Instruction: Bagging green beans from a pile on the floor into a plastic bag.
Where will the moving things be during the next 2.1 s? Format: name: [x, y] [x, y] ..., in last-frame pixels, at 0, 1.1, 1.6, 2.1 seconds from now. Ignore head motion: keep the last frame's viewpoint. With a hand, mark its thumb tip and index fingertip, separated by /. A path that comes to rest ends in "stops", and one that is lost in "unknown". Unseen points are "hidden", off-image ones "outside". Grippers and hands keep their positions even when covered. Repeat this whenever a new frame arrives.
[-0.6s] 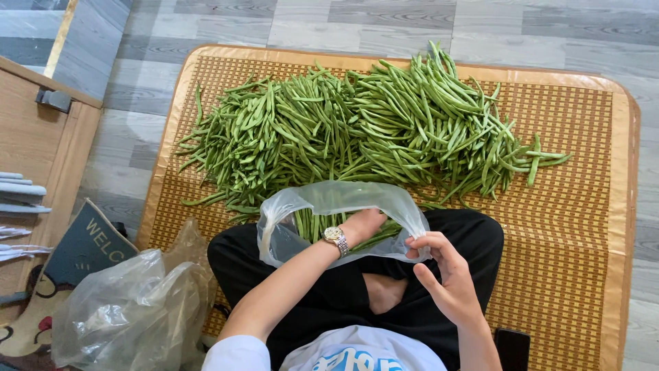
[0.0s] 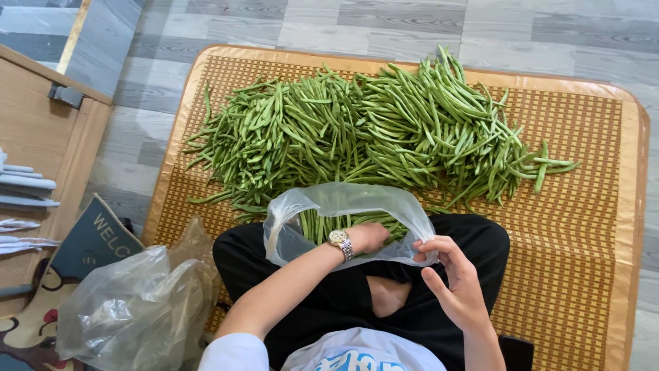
left hand: [382, 244]/[379, 244] [300, 158]/[306, 134] [294, 161]/[308, 142] [291, 162]/[310, 146]
right hand: [425, 268]/[420, 250] [435, 254]/[438, 234] stops

